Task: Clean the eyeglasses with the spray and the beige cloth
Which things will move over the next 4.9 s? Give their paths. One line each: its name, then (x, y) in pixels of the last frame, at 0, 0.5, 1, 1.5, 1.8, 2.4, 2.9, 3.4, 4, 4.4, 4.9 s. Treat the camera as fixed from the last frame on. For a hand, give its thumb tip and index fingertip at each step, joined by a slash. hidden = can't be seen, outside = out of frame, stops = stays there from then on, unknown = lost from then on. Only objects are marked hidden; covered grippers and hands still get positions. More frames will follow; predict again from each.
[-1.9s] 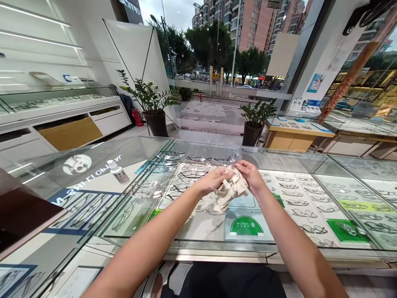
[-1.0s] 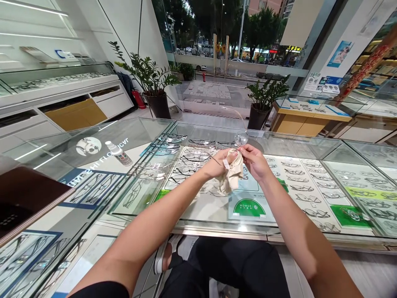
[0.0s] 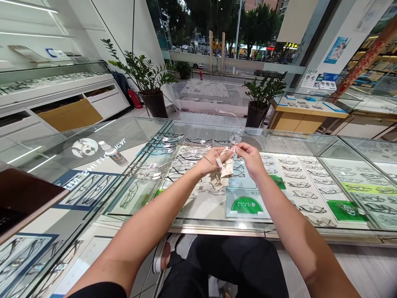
beige cleaning cloth: (225, 168) (221, 159) (221, 151) (229, 162) (227, 161) (224, 155) (224, 149) (221, 156) (223, 155) (221, 160) (222, 166)
thin rose-gold eyeglasses: (233, 145) (236, 141) (231, 146) (234, 145) (233, 145) (233, 139) (232, 147) (228, 152) (230, 150) (229, 151) (230, 154)
left hand: (239, 155)/(228, 159) (222, 140)/(224, 142) (217, 138)/(220, 135) (232, 152)/(229, 155) (230, 148)/(228, 151) (222, 137)/(214, 144) (225, 137)/(224, 139) (228, 142)/(232, 149) (228, 148)/(231, 147) (230, 149)/(229, 153) (230, 157)/(228, 156)
right hand: (234, 147)/(234, 150) (241, 144)/(239, 146) (236, 146)/(235, 149) (238, 147)/(237, 150) (237, 148)/(236, 152) (238, 148)/(237, 150) (233, 151)/(232, 153) (229, 154)/(229, 157) (229, 155)/(230, 159) (226, 156)/(228, 160) (229, 159)/(231, 163)

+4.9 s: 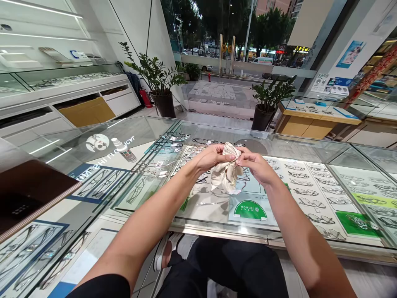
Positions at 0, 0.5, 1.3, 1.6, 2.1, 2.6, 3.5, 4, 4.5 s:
beige cleaning cloth: (228, 168) (230, 161) (224, 162) (226, 162) (228, 157) (224, 161) (225, 164) (219, 159) (235, 184)
thin rose-gold eyeglasses: (236, 157) (238, 154) (233, 154) (236, 153) (236, 152) (233, 153) (236, 155) (237, 149) (264, 137)
left hand: (236, 159)/(234, 158) (237, 150)/(236, 154) (235, 142)/(230, 155) (238, 152)/(235, 150) (236, 145)/(232, 151) (235, 142)/(231, 156) (240, 152)/(235, 157) (222, 131)/(218, 149) (247, 163)/(245, 162)
right hand: (235, 162)/(237, 166) (238, 157)/(238, 161) (236, 158)/(235, 162) (238, 157)/(237, 159) (238, 157)/(237, 160) (236, 158)/(235, 162) (237, 159)/(238, 162) (249, 150)/(249, 153) (267, 139)/(265, 141)

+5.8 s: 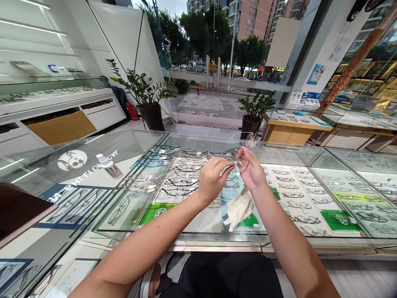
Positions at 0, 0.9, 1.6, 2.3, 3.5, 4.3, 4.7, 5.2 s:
thin rose-gold eyeglasses: (243, 153) (240, 95) (230, 101) (231, 104) (233, 103) (237, 104) (233, 103) (230, 102)
left hand: (233, 168)/(233, 166) (202, 90)/(202, 92) (198, 94)/(199, 89) (203, 99)/(202, 96) (204, 99)/(206, 95) (208, 101)/(213, 94) (204, 98)/(205, 94) (203, 97)/(203, 95)
right hand: (245, 149)/(243, 148) (277, 100)/(276, 92) (267, 105)/(262, 101) (263, 105)/(258, 104) (268, 105)/(260, 106) (269, 106)/(262, 107) (269, 103)/(262, 102) (264, 104)/(258, 101)

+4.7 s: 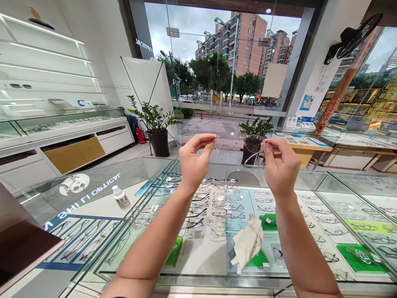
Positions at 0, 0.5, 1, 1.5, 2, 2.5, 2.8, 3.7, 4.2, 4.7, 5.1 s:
right hand: (268, 146)/(263, 143) (264, 146)/(259, 144) (263, 148)/(256, 145) (262, 149)/(254, 146) (263, 147)/(256, 144) (266, 145)/(262, 142) stops

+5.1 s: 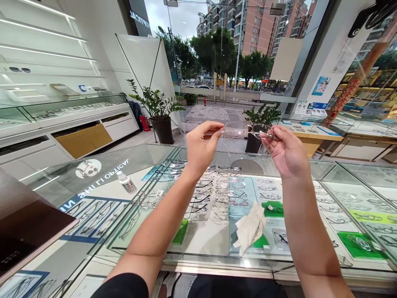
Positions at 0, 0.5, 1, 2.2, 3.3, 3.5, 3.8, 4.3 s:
thin rose-gold eyeglasses: (246, 132) (236, 147) (234, 151) (231, 150) (173, 172) stops
dark-framed eyeglasses: hidden hidden hidden hidden hidden hidden (172, 168) (178, 156)
left hand: (222, 130)/(224, 128) (223, 136)/(232, 135) (233, 135)/(232, 135) (226, 155)/(226, 157) (160, 183)/(161, 183) (159, 180)/(163, 179) (164, 179)/(167, 178) (173, 160)/(173, 160)
right hand: (274, 129)/(271, 130) (247, 150)/(246, 153) (242, 157)/(243, 161) (229, 161)/(227, 162) (249, 165)/(249, 176) (247, 166)/(250, 176) (256, 161)/(251, 176) (245, 171)/(247, 165)

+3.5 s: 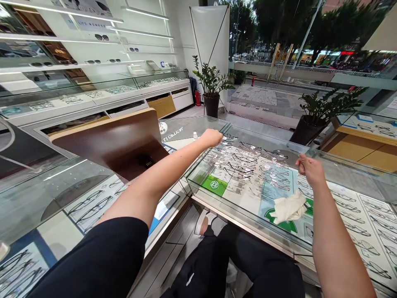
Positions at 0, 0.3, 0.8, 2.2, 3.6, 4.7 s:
dark-framed eyeglasses: hidden (225, 138) (235, 129) (283, 156) (281, 155) (279, 157)
left hand: (216, 145)/(218, 145) (218, 145)/(220, 145) (231, 130)/(231, 131) (282, 155)/(278, 157) stops
right hand: (300, 153)/(298, 164) (312, 151)/(298, 164) (295, 158)/(297, 153) (287, 158)/(290, 153) (288, 154)/(287, 157) (275, 157)/(274, 154)

